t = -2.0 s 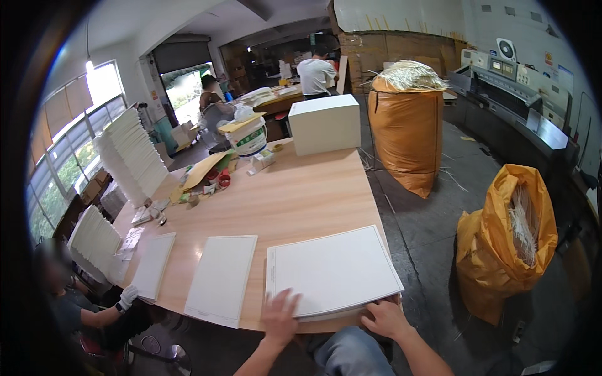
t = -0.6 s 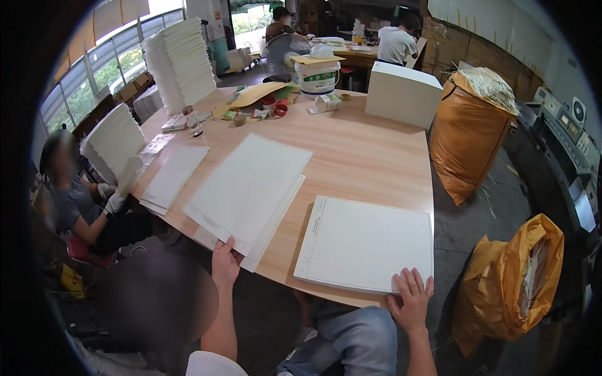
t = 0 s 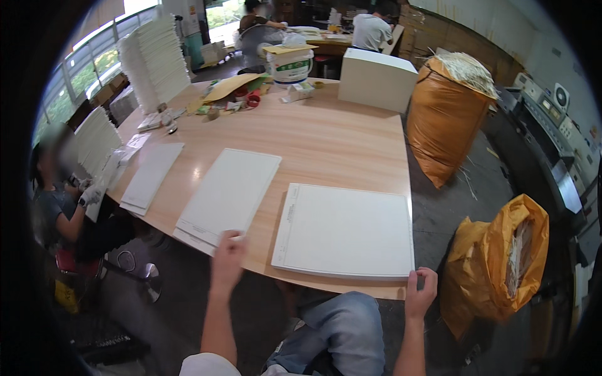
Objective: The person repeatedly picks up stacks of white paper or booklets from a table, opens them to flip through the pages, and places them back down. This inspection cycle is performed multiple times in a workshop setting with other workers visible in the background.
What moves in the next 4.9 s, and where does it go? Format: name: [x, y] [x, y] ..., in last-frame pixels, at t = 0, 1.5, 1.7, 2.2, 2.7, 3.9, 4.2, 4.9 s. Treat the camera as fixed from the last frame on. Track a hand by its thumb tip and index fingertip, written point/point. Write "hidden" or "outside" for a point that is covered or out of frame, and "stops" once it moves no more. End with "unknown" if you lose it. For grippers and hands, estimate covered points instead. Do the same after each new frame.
batch of white printed sheets: [345, 230] [345, 229] [345, 229] [346, 230] [346, 230] [353, 244] [354, 240] [223, 188]
left hand: [244, 240]/[240, 237] [370, 269]/[380, 246] [367, 266]/[376, 244] [367, 268]/[378, 249] [367, 272]/[378, 251] [282, 286]/[282, 276] [294, 276]/[300, 270] [203, 242]/[204, 232]
right hand: [413, 272]/[418, 275] [411, 238]/[408, 254] [409, 239]/[408, 256] [411, 238]/[408, 255] [412, 238]/[408, 253] [360, 285]/[366, 270] [360, 283]/[368, 264] [367, 282]/[373, 261]

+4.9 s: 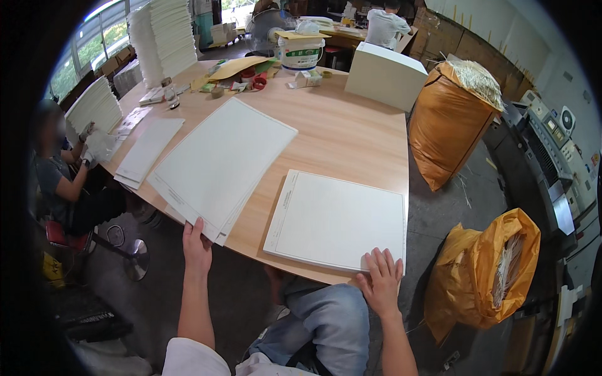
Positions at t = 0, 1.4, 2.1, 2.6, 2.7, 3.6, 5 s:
batch of white printed sheets: [224, 164] [225, 177] stops
left hand: [198, 218]/[199, 208] [205, 221]/[208, 216] [361, 254]/[363, 252] [360, 266]/[367, 248] [362, 270]/[371, 245] [359, 268]/[368, 244] [358, 262]/[369, 242]
right hand: [359, 275]/[368, 255] [358, 277]/[369, 258] [400, 269]/[406, 282] [398, 243]/[400, 253] [405, 237]/[402, 248] [409, 234]/[405, 252] [403, 255]/[405, 263]

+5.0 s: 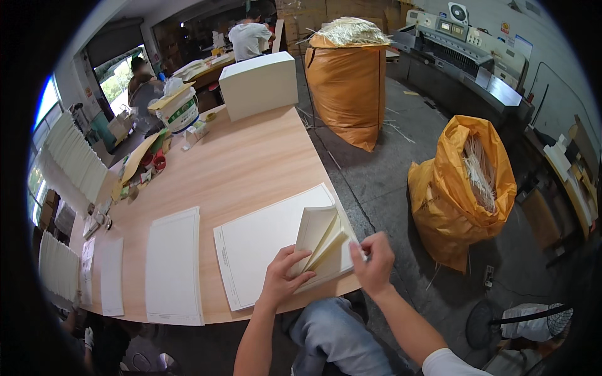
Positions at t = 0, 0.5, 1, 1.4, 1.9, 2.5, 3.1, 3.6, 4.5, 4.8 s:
batch of white printed sheets: [280, 244] [287, 241] [295, 255] [276, 253] [168, 260] [174, 259] [172, 263] stops
left hand: [315, 275]/[310, 252] [263, 290]/[260, 271] [261, 324]/[256, 319] [247, 310]/[253, 303] [175, 303]/[176, 297] [177, 309]/[185, 311] [312, 267]/[309, 263] [311, 267]/[310, 257] stops
right hand: [348, 245]/[355, 250] [322, 291]/[326, 279] [323, 291]/[319, 272] [326, 290]/[323, 269] [325, 273]/[312, 242] [344, 263]/[344, 262] [362, 257]/[375, 260] [341, 236]/[355, 246] [361, 257]/[376, 261] [362, 252]/[376, 260]

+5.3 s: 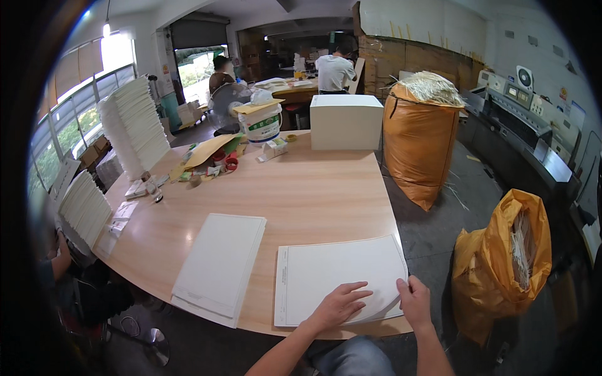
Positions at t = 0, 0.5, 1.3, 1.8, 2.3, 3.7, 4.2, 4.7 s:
batch of white printed sheets: [340, 279] [348, 282] [350, 280] [353, 281] [351, 280] [281, 285] [217, 268] [211, 269]
left hand: [363, 305]/[371, 293] [365, 319]/[367, 295] [360, 305]/[365, 284] [363, 311]/[365, 290] [363, 316]/[370, 295] [248, 328]/[250, 318] [198, 307]/[202, 303] [241, 280]/[228, 270]
right hand: [398, 280]/[404, 293] [408, 276]/[407, 291] [399, 277]/[400, 293] [398, 279]/[400, 294] [415, 288]/[417, 299] [369, 326]/[367, 308] [368, 327]/[367, 308] [413, 307]/[410, 303]

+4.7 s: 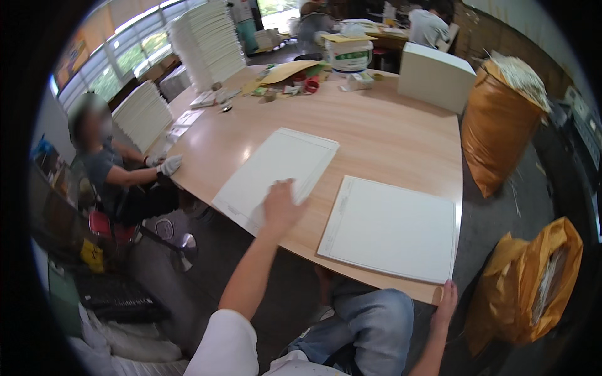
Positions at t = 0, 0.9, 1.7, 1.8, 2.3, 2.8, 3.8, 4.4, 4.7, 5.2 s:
batch of white printed sheets: [276, 177] [198, 150] stops
batch of white printed sheets: [390, 228] [390, 228] [422, 236] [421, 238] [405, 238] [405, 237] [410, 236] [411, 231] stops
left hand: [299, 197]/[289, 185] [286, 193]/[281, 187] [370, 230]/[369, 218] [371, 226]/[370, 218] [341, 243]/[335, 227] [334, 264]/[325, 237] [406, 267]/[411, 264] [408, 279]/[417, 257] [405, 279]/[416, 252] [403, 264]/[417, 240]
right hand: [449, 283]/[447, 278] [450, 285]/[444, 285] [450, 288]/[448, 296] [450, 288]/[451, 297] [446, 291]/[456, 284] [440, 292]/[449, 287] [446, 286]/[448, 298] [453, 253]/[447, 266] [459, 251]/[451, 264] [453, 246]/[447, 263]

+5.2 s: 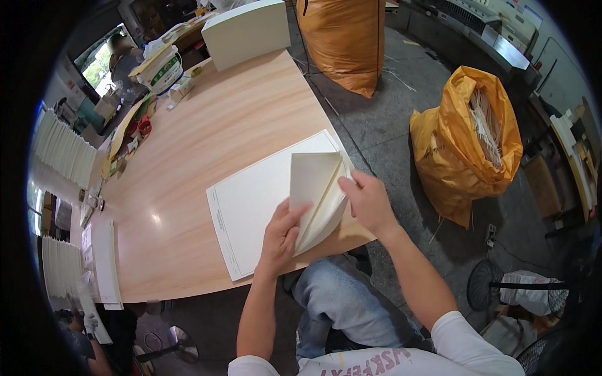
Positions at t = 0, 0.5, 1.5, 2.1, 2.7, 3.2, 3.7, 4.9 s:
batch of white printed sheets: [277, 200] [267, 201] [273, 198] [271, 205] [233, 239] [245, 255] [142, 268] [128, 300]
left hand: [307, 229]/[301, 199] [317, 237]/[305, 202] [317, 234]/[313, 209] [322, 238]/[320, 212] [243, 275]/[239, 263] [256, 273]/[277, 265] [199, 293]/[199, 284] unknown
right hand: [338, 178]/[347, 196] [338, 175]/[343, 196] [340, 176]/[347, 195] [330, 239]/[331, 229] [332, 242]/[334, 230] [330, 243]/[327, 224] [332, 243]/[324, 224] [331, 240]/[326, 216]

